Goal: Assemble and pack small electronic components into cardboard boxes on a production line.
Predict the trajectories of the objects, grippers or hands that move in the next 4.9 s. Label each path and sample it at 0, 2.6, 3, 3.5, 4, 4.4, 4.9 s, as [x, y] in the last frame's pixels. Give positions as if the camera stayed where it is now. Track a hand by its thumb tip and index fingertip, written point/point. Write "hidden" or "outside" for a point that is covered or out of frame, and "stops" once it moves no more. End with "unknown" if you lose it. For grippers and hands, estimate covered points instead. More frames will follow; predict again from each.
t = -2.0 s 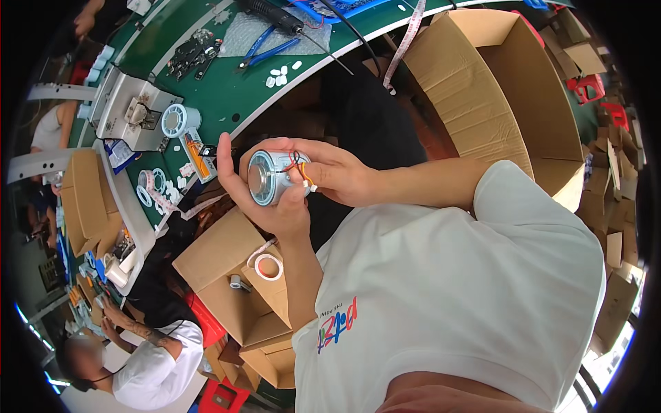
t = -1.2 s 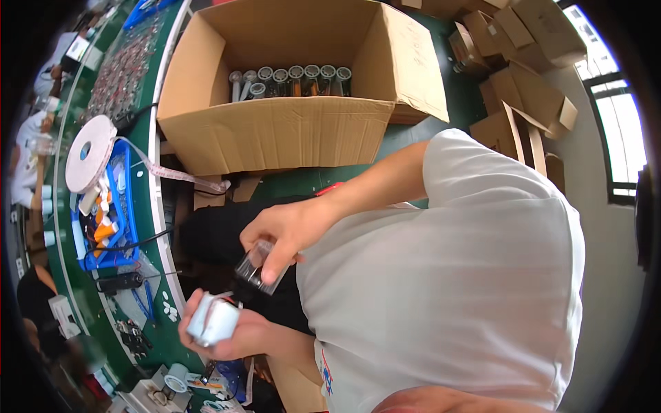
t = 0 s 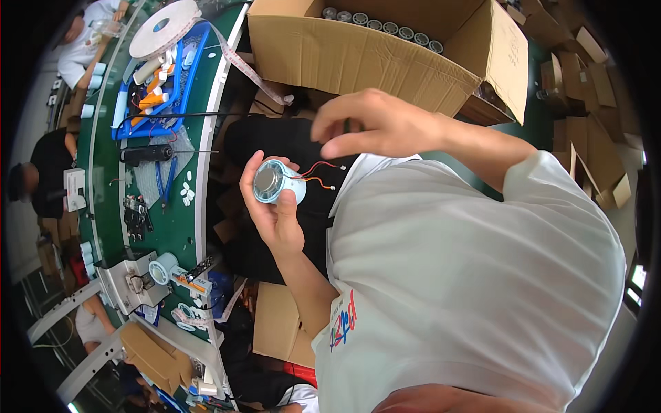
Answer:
left hand: [294, 188]/[263, 155] [281, 212]/[268, 211] [253, 278]/[261, 277] [211, 294]/[213, 288] [196, 282]/[197, 279] stops
right hand: [334, 149]/[340, 148] [161, 36]/[146, 33] [208, 239]/[189, 244] [212, 258]/[206, 255] [208, 265]/[208, 268] stops

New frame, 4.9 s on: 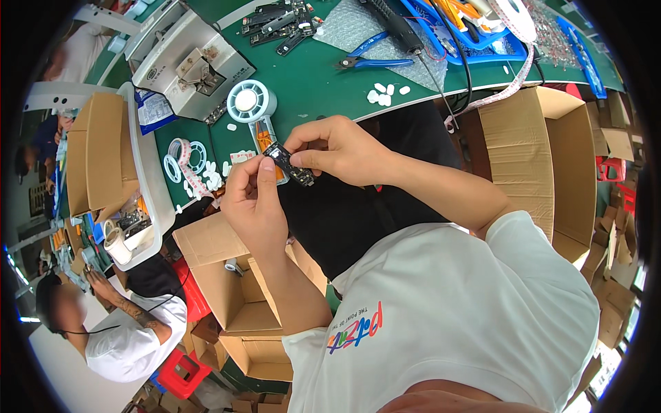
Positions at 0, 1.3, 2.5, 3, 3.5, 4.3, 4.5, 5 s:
black circuit board: [289, 165] [294, 159] [294, 160] [295, 160] [294, 158] [278, 182] [241, 165] [287, 180]
left hand: [265, 161]/[267, 159] [240, 91]/[236, 97] [227, 98]/[231, 103] [226, 99]/[231, 105] [221, 109]/[222, 109] [267, 158]/[266, 150] [248, 165]/[248, 155] [264, 151]/[280, 134]
right hand: [301, 162]/[296, 164] [304, 159]/[299, 161] [305, 165]/[301, 162] [306, 166]/[300, 163] [305, 166]/[300, 162] [315, 178]/[292, 160] [364, 77]/[349, 49] [377, 56]/[359, 32]

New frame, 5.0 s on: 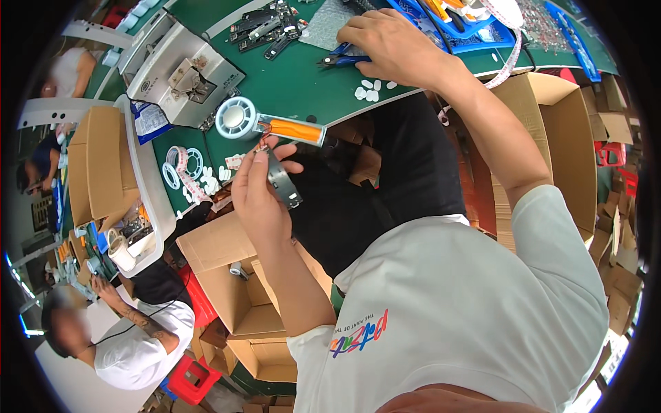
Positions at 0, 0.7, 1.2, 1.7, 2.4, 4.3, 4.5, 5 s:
black circuit board: [281, 181] [291, 177] [291, 180] [292, 179] [292, 179] [294, 187] [298, 185] [300, 157]
blue-handled wire cutters: [342, 57] [323, 125] [310, 131] [311, 131] [310, 132] [313, 139] [314, 133] [311, 137]
left hand: [257, 153]/[272, 136] [274, 149]/[286, 131] [274, 150]/[285, 134] [275, 149]/[285, 133] [274, 147]/[288, 137] [274, 153]/[293, 144] [279, 153]/[287, 141] [276, 160]/[267, 147]
right hand: [364, 54]/[343, 31] [344, 126]/[323, 107] [333, 129]/[316, 111] [332, 130]/[317, 113] [330, 130]/[315, 115] [334, 138]/[317, 122] [333, 133]/[316, 116] [330, 141]/[312, 124]

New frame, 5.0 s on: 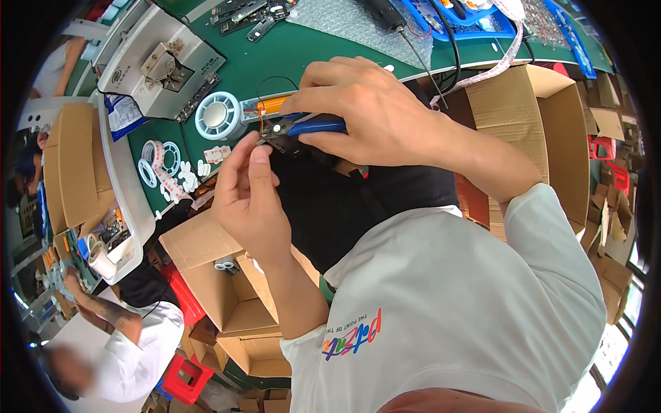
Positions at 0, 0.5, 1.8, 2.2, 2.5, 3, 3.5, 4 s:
blue-handled wire cutters: [299, 126] [315, 110] [306, 125] [304, 124] stops
tiny white wire connector: hidden [269, 129] hidden hidden hidden hidden [257, 130] [256, 133]
left hand: [259, 152]/[249, 138] [274, 140]/[268, 129] unknown
right hand: [319, 130]/[299, 111] [334, 120]/[315, 94] [330, 129]/[316, 111] [326, 129]/[315, 111] [319, 132]/[310, 114] [308, 135]/[299, 115] [313, 134]/[301, 114] [319, 133]/[304, 115]

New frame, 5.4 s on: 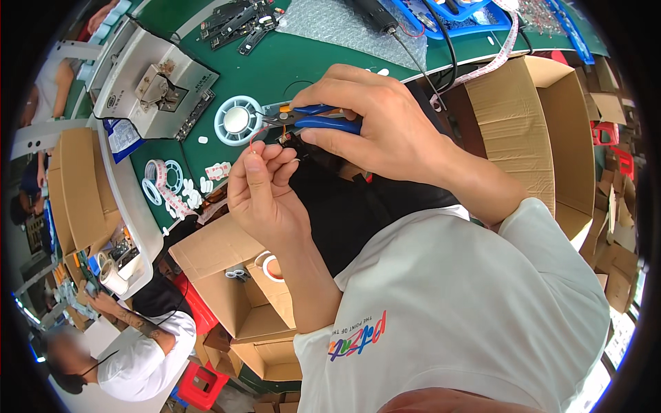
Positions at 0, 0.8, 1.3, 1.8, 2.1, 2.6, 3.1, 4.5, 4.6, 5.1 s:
blue-handled wire cutters: [307, 117] [313, 136] [312, 141] [314, 143] [314, 143] [310, 144] [302, 142] [297, 135] [298, 127] [303, 135]
tiny white wire connector: [254, 152] [265, 152] [267, 153] [270, 153] [273, 152] hidden hidden hidden hidden hidden
left hand: [245, 160]/[252, 142] [254, 159]/[261, 141] [257, 159]/[264, 141] [262, 158]/[267, 143] [266, 157]/[268, 143] [264, 155]/[267, 143] [254, 152]/[257, 137] [245, 152]/[250, 140] [244, 152]/[248, 137] [249, 154]/[255, 138]
right hand: [321, 131]/[309, 110] [334, 148]/[317, 124] [335, 150]/[318, 126] [335, 152]/[319, 127] [337, 151]/[320, 126] [329, 144]/[316, 125] [314, 139]/[304, 124] [307, 139]/[299, 120] [308, 139]/[299, 118] [315, 143]/[304, 120]

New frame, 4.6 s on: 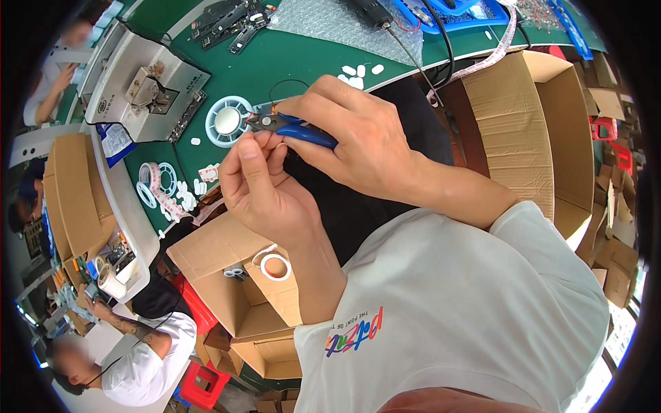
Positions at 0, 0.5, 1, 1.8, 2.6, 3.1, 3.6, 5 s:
blue-handled wire cutters: [290, 127] [295, 135] [304, 137] [328, 164] [323, 176] [325, 177] [325, 175] [311, 186]
tiny white wire connector: hidden hidden hidden [270, 183] [276, 191] [276, 193] [278, 190] [276, 199]
left hand: [236, 154]/[240, 138] [242, 156]/[247, 139] [244, 156]/[248, 141] [272, 183]/[268, 172] [280, 195]/[270, 180] [282, 194]/[271, 182] [283, 191]/[276, 180] [279, 205]/[273, 190]
right hand: [301, 139]/[291, 117] [308, 143]/[296, 120] [321, 141]/[307, 119] [352, 159]/[330, 133] [342, 177]/[329, 154] [347, 178]/[329, 156] [348, 173]/[328, 150] [347, 166]/[331, 157]

